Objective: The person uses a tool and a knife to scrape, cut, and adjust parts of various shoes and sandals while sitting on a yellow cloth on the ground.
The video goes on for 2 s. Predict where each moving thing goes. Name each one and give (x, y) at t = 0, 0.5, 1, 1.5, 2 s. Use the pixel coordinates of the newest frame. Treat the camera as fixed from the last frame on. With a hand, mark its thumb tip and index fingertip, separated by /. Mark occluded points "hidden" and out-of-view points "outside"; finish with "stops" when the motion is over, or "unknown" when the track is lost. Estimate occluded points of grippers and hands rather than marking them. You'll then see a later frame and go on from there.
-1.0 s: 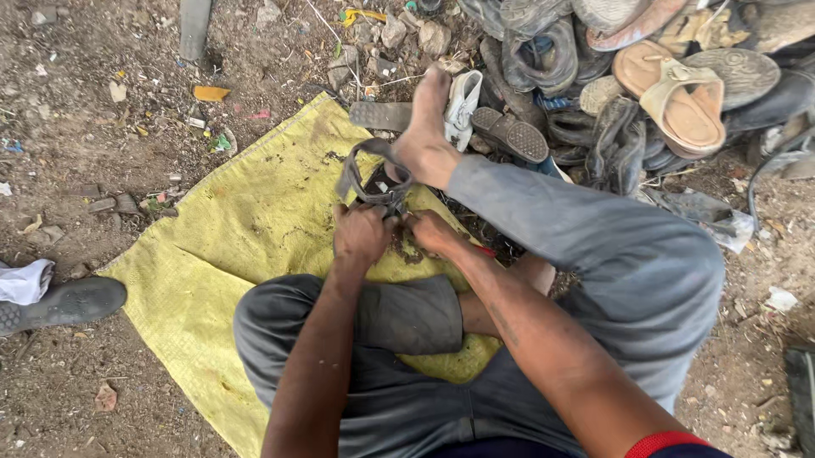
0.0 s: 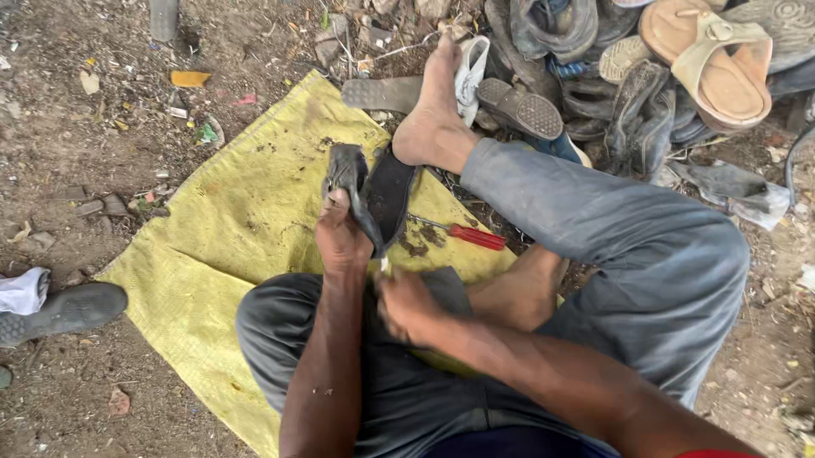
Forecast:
grey and black sandal upper with straps: (348, 184) (325, 186) (328, 187) (319, 207) (144, 268)
knife with yellow handle: (385, 268) (388, 289) (367, 200) (373, 253) (413, 265)
left hand: (343, 193)/(342, 189) (334, 186)/(333, 170) (345, 207)/(329, 210) (311, 216)/(292, 205) (270, 228)/(268, 232)
right hand: (379, 282)/(380, 304) (390, 307)/(390, 316) (376, 222)/(371, 207) (384, 262)/(371, 246) (425, 287)/(413, 266)

